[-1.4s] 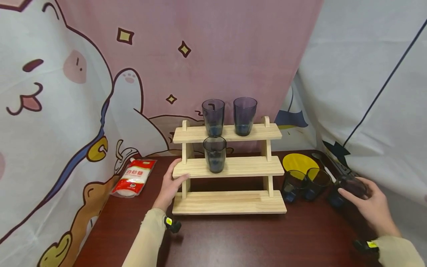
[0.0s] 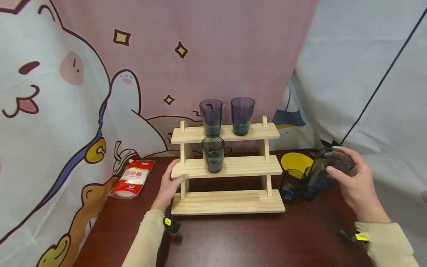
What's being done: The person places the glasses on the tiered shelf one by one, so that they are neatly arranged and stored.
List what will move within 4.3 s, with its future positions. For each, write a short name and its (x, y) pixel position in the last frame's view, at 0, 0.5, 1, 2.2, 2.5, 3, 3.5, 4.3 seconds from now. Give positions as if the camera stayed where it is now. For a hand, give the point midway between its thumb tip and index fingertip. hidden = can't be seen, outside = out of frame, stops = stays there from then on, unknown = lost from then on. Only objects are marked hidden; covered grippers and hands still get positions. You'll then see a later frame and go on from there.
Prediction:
dark gray translucent glass: (329, 170) (298, 164) (277, 158) (255, 155) (251, 154) (247, 153) stops
right hand: (336, 159) (303, 152) (281, 148) (259, 144) (254, 144) (249, 143) stops

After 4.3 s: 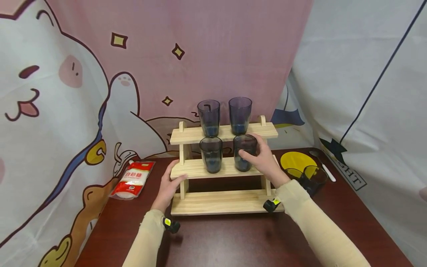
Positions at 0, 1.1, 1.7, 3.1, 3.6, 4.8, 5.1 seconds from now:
dark gray translucent glass: (313, 180) (313, 180) (313, 180) (310, 181) (312, 182) (322, 196) (319, 192)
right hand: (248, 142) (297, 156) (320, 167) (317, 173) (319, 175) (334, 184) (332, 183)

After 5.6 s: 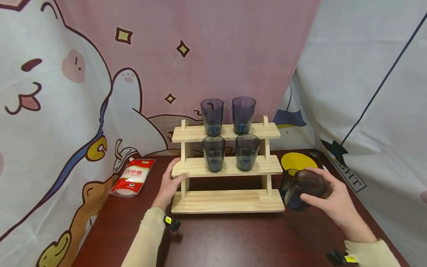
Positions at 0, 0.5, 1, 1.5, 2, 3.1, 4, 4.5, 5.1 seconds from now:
dark gray translucent glass: (305, 190) (274, 192) (249, 194) (234, 195) (226, 193) (218, 192) stops
right hand: (307, 182) (275, 184) (250, 187) (234, 189) (226, 187) (217, 187) (229, 189) (255, 191) (289, 178)

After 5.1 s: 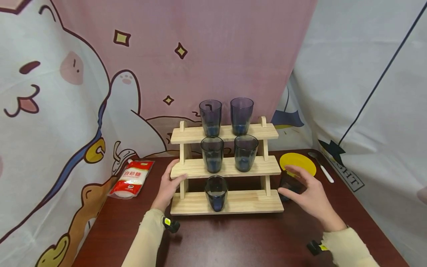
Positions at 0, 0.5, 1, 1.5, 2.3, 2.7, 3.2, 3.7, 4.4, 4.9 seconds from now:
dark gray translucent glass: (290, 185) (290, 185) (291, 185) (291, 185) (291, 185) (297, 186) (303, 185) (295, 187) (279, 190) (267, 192)
right hand: (287, 178) (300, 174) (299, 176) (295, 176) (295, 176) (300, 176) (305, 175) (297, 176) (280, 180) (266, 182)

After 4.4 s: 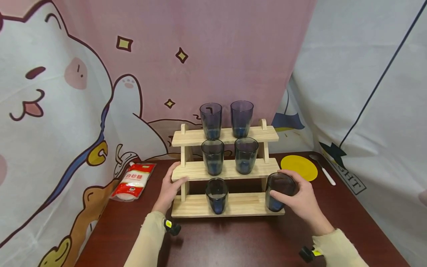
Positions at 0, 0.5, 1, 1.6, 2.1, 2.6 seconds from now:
dark gray translucent glass: (279, 192) (267, 194) (255, 196) (250, 194) stops
right hand: (280, 182) (266, 184) (255, 186) (249, 187) stops

